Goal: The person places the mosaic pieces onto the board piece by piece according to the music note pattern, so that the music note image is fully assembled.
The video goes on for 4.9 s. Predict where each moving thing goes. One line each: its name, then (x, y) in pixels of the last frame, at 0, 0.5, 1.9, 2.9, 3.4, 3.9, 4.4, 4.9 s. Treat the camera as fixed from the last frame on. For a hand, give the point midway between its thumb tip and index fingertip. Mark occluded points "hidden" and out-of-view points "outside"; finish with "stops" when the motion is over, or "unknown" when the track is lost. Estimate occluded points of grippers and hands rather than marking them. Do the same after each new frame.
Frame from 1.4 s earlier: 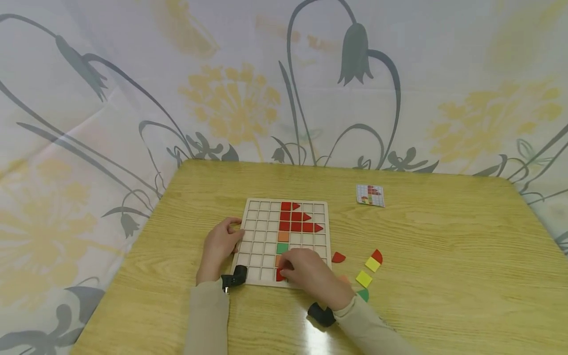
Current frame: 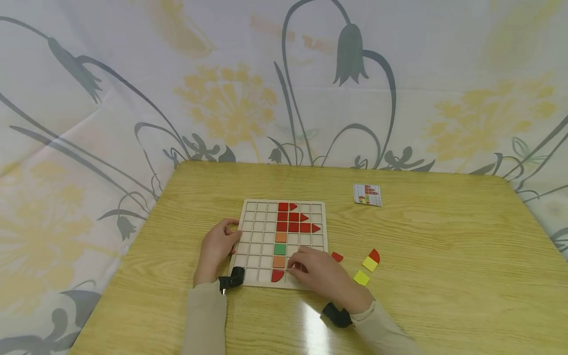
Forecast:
yellow square tile: (361, 278) hidden (361, 278) (302, 265) (275, 268) (265, 273) stops
right hand: (291, 270) (323, 270) (364, 277) (304, 263) (275, 264) (266, 266) (266, 266) (279, 264)

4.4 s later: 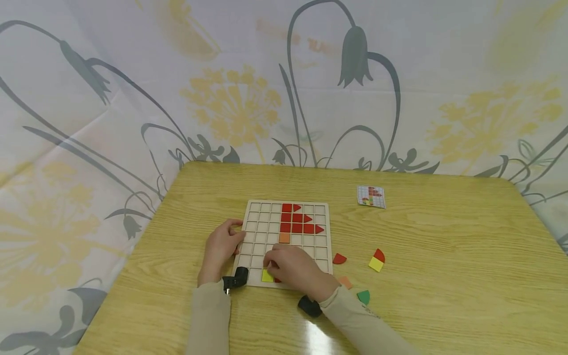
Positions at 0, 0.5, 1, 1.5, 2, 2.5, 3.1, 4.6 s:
yellow square tile: (376, 264) (376, 264) (376, 264) (376, 264) (376, 264) (376, 266) (375, 269) (289, 255)
right hand: (269, 267) (282, 264) (307, 263) (341, 263) (374, 259) (378, 264) (377, 268) (291, 253)

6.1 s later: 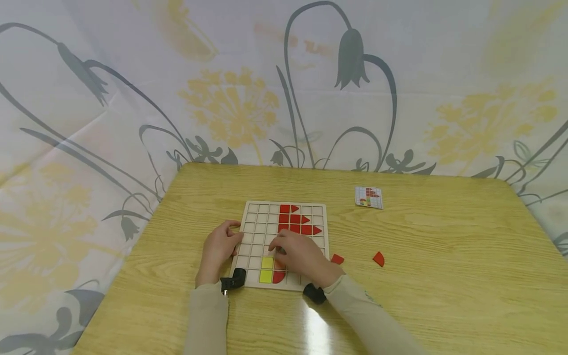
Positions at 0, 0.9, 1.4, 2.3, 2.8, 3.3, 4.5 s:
red quarter-circle tile: (379, 259) (379, 259) (379, 259) (379, 257) (380, 257) (368, 255) (279, 247)
right hand: (275, 253) (309, 250) (345, 247) (377, 256) (377, 258) (364, 254) (280, 246)

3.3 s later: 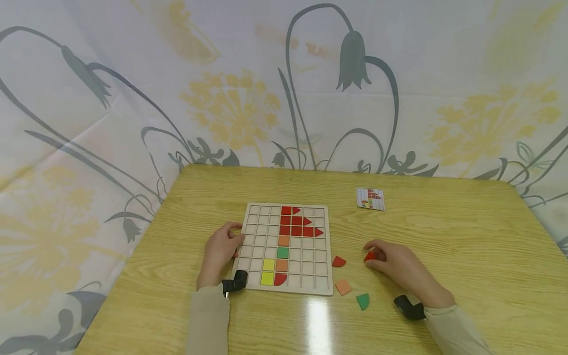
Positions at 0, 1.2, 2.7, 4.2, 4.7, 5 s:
red quarter-circle tile: (370, 257) (280, 249) (269, 253) stops
right hand: (365, 256) (282, 248) (274, 249) (344, 255) (340, 261) (342, 263)

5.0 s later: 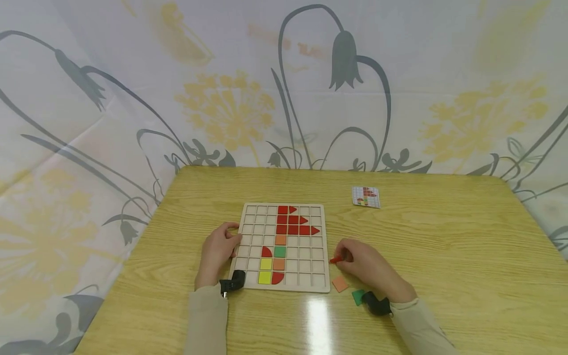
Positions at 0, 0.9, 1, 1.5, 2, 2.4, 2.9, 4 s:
red quarter-circle tile: (335, 259) (286, 244) (277, 245) (254, 249) stops
right hand: (338, 260) (285, 250) (276, 249) (257, 246) (256, 248) (261, 245) (276, 245) (337, 282)

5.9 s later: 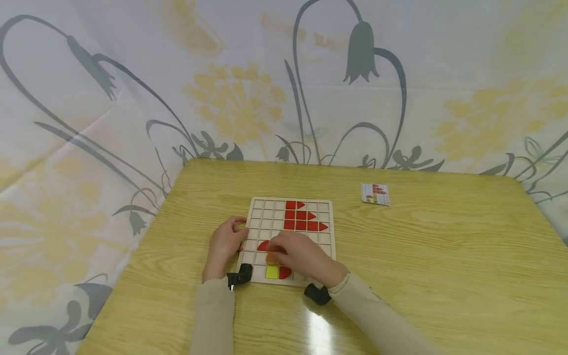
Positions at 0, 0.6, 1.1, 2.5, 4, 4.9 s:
orange square tile: (272, 258) (262, 259) stops
right hand: (272, 253) (264, 255) (262, 255) (324, 254) (366, 297) (364, 288)

